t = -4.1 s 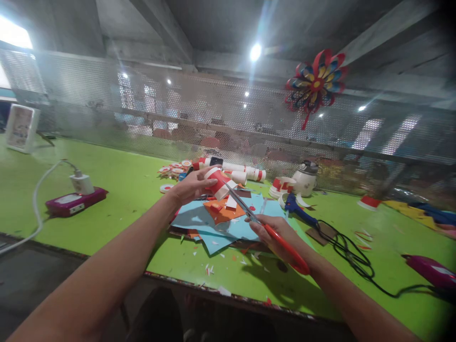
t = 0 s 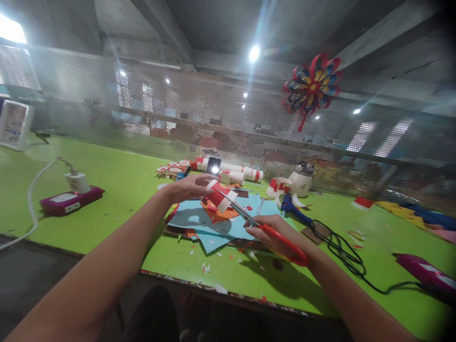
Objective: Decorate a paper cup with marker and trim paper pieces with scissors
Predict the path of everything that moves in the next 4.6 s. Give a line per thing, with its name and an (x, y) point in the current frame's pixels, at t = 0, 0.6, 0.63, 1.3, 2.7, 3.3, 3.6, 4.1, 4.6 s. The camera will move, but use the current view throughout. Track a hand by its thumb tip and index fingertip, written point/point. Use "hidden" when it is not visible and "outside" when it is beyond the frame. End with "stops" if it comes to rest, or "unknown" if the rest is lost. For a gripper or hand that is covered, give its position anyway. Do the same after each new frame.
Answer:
red and yellow handled scissors: (264, 229) (265, 223) (264, 223) (254, 224) (256, 221) stops
red and white paper cup: (221, 195) (216, 190) (215, 189) (220, 185) (231, 181) (232, 176) stops
left hand: (213, 193)/(220, 182) (212, 191)/(214, 178) (211, 190)/(213, 177) (218, 189)/(217, 177) (226, 184)/(227, 171) (227, 185)/(228, 169) (229, 185)/(227, 168) (227, 183)/(225, 175) (226, 183)/(224, 176)
right hand: (249, 230)/(250, 238) (268, 233)/(252, 226) (268, 232)/(253, 225) (257, 225)/(251, 212) (259, 222)/(252, 209) (250, 219)/(243, 215) (250, 220)/(243, 214) (251, 222)/(246, 223) (250, 222)/(248, 226)

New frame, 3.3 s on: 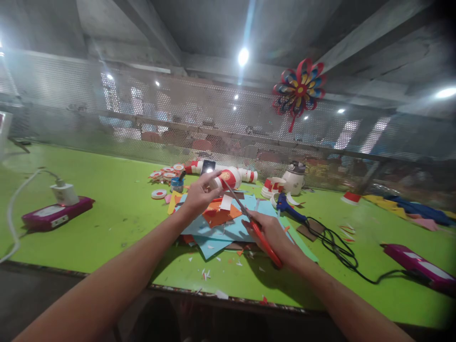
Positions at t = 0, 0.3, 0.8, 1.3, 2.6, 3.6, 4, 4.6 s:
left hand: (223, 188)/(223, 172) (225, 188)/(222, 171) (223, 186)/(220, 178) (222, 186)/(220, 180) (224, 187)/(222, 183) (222, 189)/(218, 179) (223, 189)/(222, 184) (225, 191)/(222, 182)
right hand: (247, 221)/(240, 218) (247, 221)/(240, 217) (249, 224)/(243, 225) (247, 224)/(246, 227) (251, 226)/(245, 228) (247, 225)/(243, 228) (246, 224)/(245, 230) (247, 223)/(243, 221)

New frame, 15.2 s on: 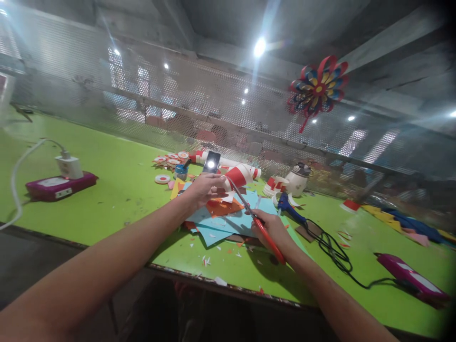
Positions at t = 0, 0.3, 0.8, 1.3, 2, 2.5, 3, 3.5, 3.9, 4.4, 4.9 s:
red and white paper cup: (239, 177) (240, 177) (241, 177) (241, 177) (238, 174) (239, 175) (238, 173) (239, 179) (238, 181) (239, 190) (241, 193)
left hand: (229, 178)/(227, 179) (231, 180)/(228, 178) (231, 180)/(227, 178) (232, 180)/(226, 177) (231, 182)/(227, 176) (232, 185)/(229, 177) (231, 183)/(228, 177) (231, 184)/(227, 176) (234, 186)/(228, 178) (235, 187)/(230, 179) (237, 191)/(232, 180)
right hand: (256, 225)/(245, 218) (256, 225)/(244, 216) (255, 226)/(245, 219) (254, 223)/(246, 218) (256, 222)/(247, 218) (256, 223)/(250, 221) (255, 222)/(246, 219) (255, 223)/(248, 220) (256, 222)/(246, 219) (257, 223)/(247, 220) (249, 218)/(249, 216)

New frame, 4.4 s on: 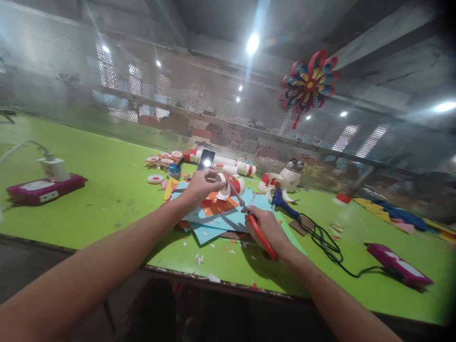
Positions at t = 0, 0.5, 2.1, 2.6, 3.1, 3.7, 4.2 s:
red and yellow handled scissors: (251, 218) (251, 216) (239, 220) (246, 227) stops
red and white paper cup: (233, 187) (235, 190) (247, 200) (247, 200) (245, 205) (278, 165) hidden
paper cup base piece: (221, 182) (225, 183) (211, 175) (219, 179) (227, 189) (224, 188) (224, 191)
left hand: (227, 184)/(223, 177) (230, 188)/(225, 177) (210, 168)/(211, 171) (219, 171)/(222, 178) (230, 181)/(226, 189) (230, 182)/(229, 187) (230, 183)/(232, 188)
right hand: (250, 219)/(241, 217) (244, 215)/(244, 213) (244, 225)/(241, 216) (250, 213)/(249, 205) (249, 198)/(249, 192) (278, 160)/(280, 158) unknown

